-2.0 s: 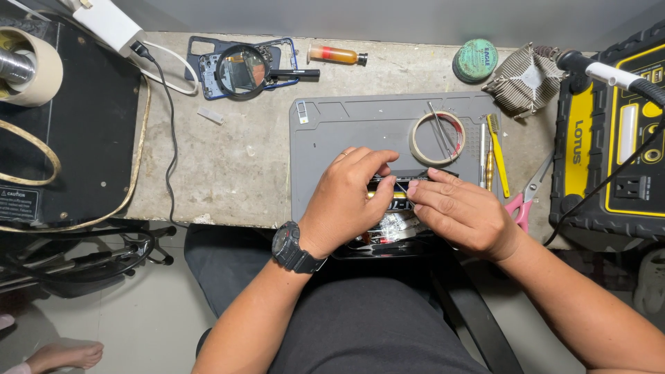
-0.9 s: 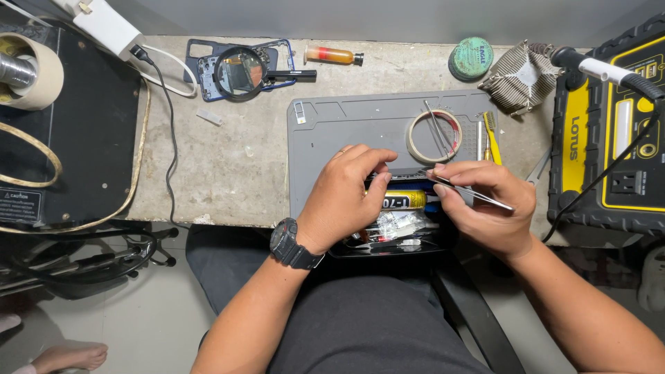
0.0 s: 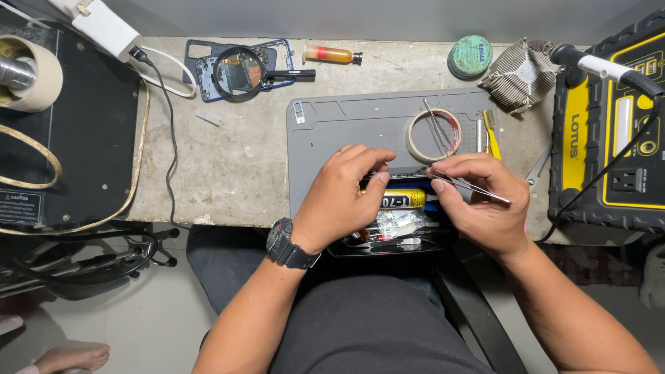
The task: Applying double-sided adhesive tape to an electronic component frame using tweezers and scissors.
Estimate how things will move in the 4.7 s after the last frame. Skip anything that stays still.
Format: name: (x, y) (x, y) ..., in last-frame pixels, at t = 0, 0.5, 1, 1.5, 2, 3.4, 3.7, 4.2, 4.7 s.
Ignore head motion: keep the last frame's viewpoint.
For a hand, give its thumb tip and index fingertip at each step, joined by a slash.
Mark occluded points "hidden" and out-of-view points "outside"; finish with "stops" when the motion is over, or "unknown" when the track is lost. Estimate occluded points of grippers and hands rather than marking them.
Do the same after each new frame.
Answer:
metal tweezers: (470, 187) (441, 189) (438, 188) stops
left hand: (383, 175)/(395, 160) (389, 184)/(387, 171) stops
right hand: (434, 179)/(450, 173) (407, 183)/(417, 180) stops

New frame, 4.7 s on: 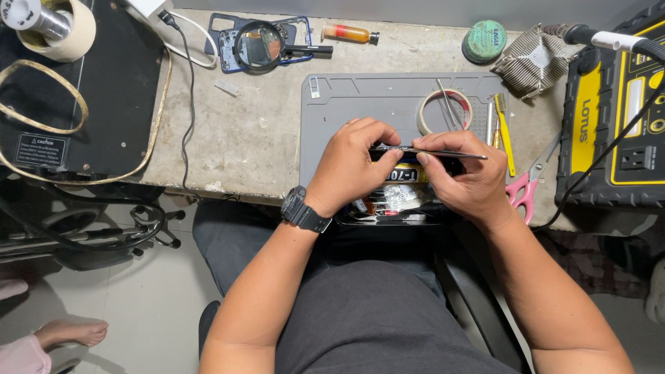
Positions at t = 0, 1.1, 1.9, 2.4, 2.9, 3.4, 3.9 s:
metal tweezers: (445, 153) (445, 154) (498, 136) (493, 138) (490, 139) (488, 140) (479, 141)
left hand: (397, 154)/(396, 146) (397, 145)/(397, 147) (396, 145)/(396, 147) (397, 143)/(398, 146) (396, 143)/(397, 148) (394, 140)/(396, 147) (388, 163)/(391, 143)
right hand: (419, 150)/(428, 149) (418, 150)/(427, 150) (472, 136)/(486, 133) (459, 140)/(476, 134) (455, 140)/(472, 135) (453, 141)/(468, 136) (444, 142)/(455, 134)

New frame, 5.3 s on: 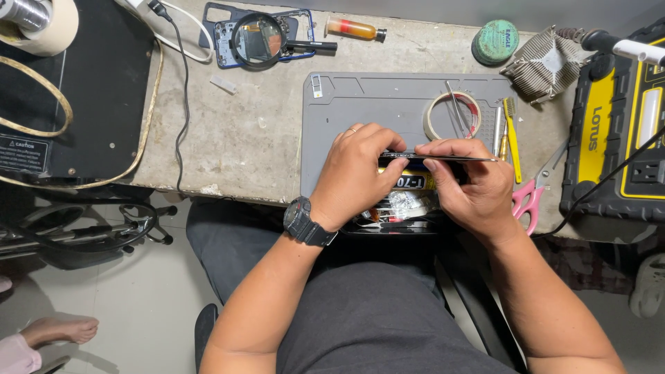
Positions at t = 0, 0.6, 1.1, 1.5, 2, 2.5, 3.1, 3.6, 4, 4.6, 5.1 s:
metal tweezers: (453, 158) (451, 158) (451, 159) (450, 159) (451, 159) (451, 159) (450, 159) (457, 156) (459, 155) (441, 157) (439, 157)
thin black phone frame: (418, 160) (418, 160) (418, 160) (417, 161) (418, 160) (418, 160) (418, 160) (418, 159) (410, 159) (400, 161) (399, 161)
left hand: (402, 162)/(401, 152) (402, 163)/(401, 151) (402, 163)/(400, 151) (401, 164)/(401, 151) (402, 163)/(400, 152) (401, 164)/(401, 151) (401, 163)/(401, 152) (396, 166)/(398, 148) (380, 173)/(388, 144) (375, 164)/(381, 151) (374, 159)/(380, 152)

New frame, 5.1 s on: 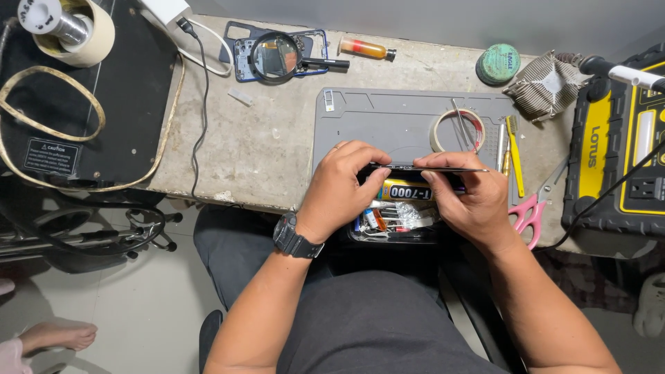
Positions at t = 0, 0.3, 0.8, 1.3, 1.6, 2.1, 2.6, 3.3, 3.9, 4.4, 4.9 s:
left hand: (384, 171)/(390, 164) (384, 170)/(389, 164) (383, 171)/(389, 164) (384, 171)/(390, 164) (383, 171)/(389, 164) (384, 171)/(390, 163) (384, 171)/(390, 163) (401, 167)/(403, 165) stops

